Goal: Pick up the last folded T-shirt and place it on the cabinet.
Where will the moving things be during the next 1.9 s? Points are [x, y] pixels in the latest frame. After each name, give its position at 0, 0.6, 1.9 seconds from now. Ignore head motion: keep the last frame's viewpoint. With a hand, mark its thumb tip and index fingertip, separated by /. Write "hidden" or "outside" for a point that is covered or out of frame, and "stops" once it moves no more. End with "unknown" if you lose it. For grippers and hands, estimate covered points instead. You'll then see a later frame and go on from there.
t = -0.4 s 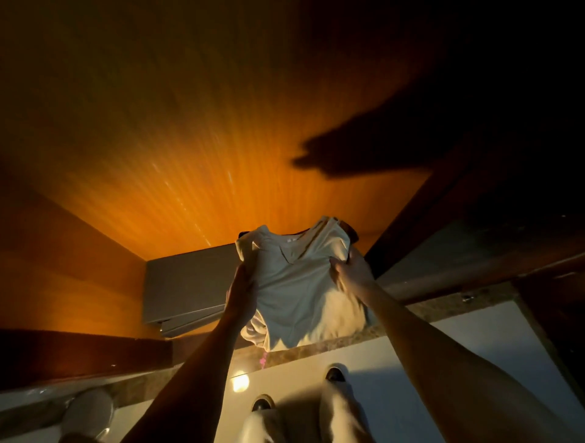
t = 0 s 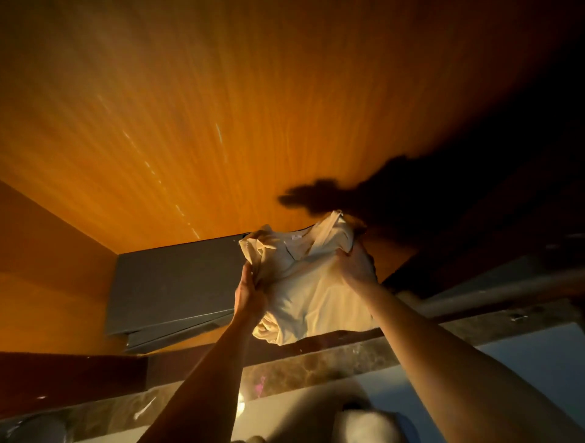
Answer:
left hand: [263, 284]/[256, 260] [279, 271]/[265, 257] [303, 268]/[289, 250]
right hand: [339, 249]/[347, 238] [330, 259]/[340, 248] [301, 259]/[307, 240]

